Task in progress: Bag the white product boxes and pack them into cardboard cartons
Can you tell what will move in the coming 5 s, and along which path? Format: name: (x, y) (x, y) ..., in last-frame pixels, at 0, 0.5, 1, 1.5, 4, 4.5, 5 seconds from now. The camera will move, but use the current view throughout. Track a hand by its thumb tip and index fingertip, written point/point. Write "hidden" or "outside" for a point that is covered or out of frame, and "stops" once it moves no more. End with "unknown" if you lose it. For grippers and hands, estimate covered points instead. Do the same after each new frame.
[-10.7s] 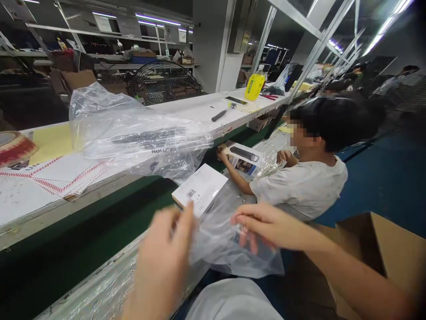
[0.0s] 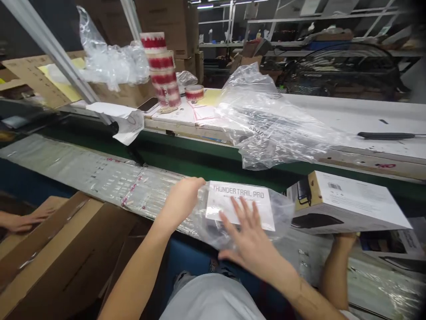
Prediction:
clear plastic bag: (240, 216) (230, 220) (241, 204) (238, 204) (146, 237) (148, 235) hidden
white Thunder Trail Pro product box: (240, 211) (226, 218) (231, 208) (233, 214) (146, 237) (149, 234) hidden
left hand: (200, 191)/(210, 189) (210, 217)/(223, 227) (218, 160)/(223, 161) (217, 158)/(222, 160) unknown
right hand: (217, 247)/(218, 211) (237, 246)/(228, 224) (232, 198)/(231, 200) (220, 184)/(226, 193) (142, 250)/(145, 247) (201, 303)/(205, 304) (294, 280)/(289, 272)

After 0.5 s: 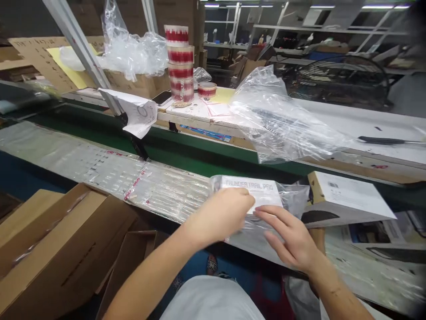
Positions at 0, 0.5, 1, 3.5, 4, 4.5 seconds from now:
clear plastic bag: (256, 204) (257, 194) (254, 194) (149, 230) (150, 228) hidden
white Thunder Trail Pro product box: (252, 203) (247, 198) (248, 204) (149, 230) (151, 227) hidden
left hand: (238, 201)/(249, 210) (236, 153)/(239, 155) (235, 150)/(238, 153) unknown
right hand: (263, 228)/(253, 208) (249, 188)/(246, 191) (236, 176)/(240, 185) (146, 242)/(148, 239) (209, 289)/(212, 291) (304, 262)/(297, 256)

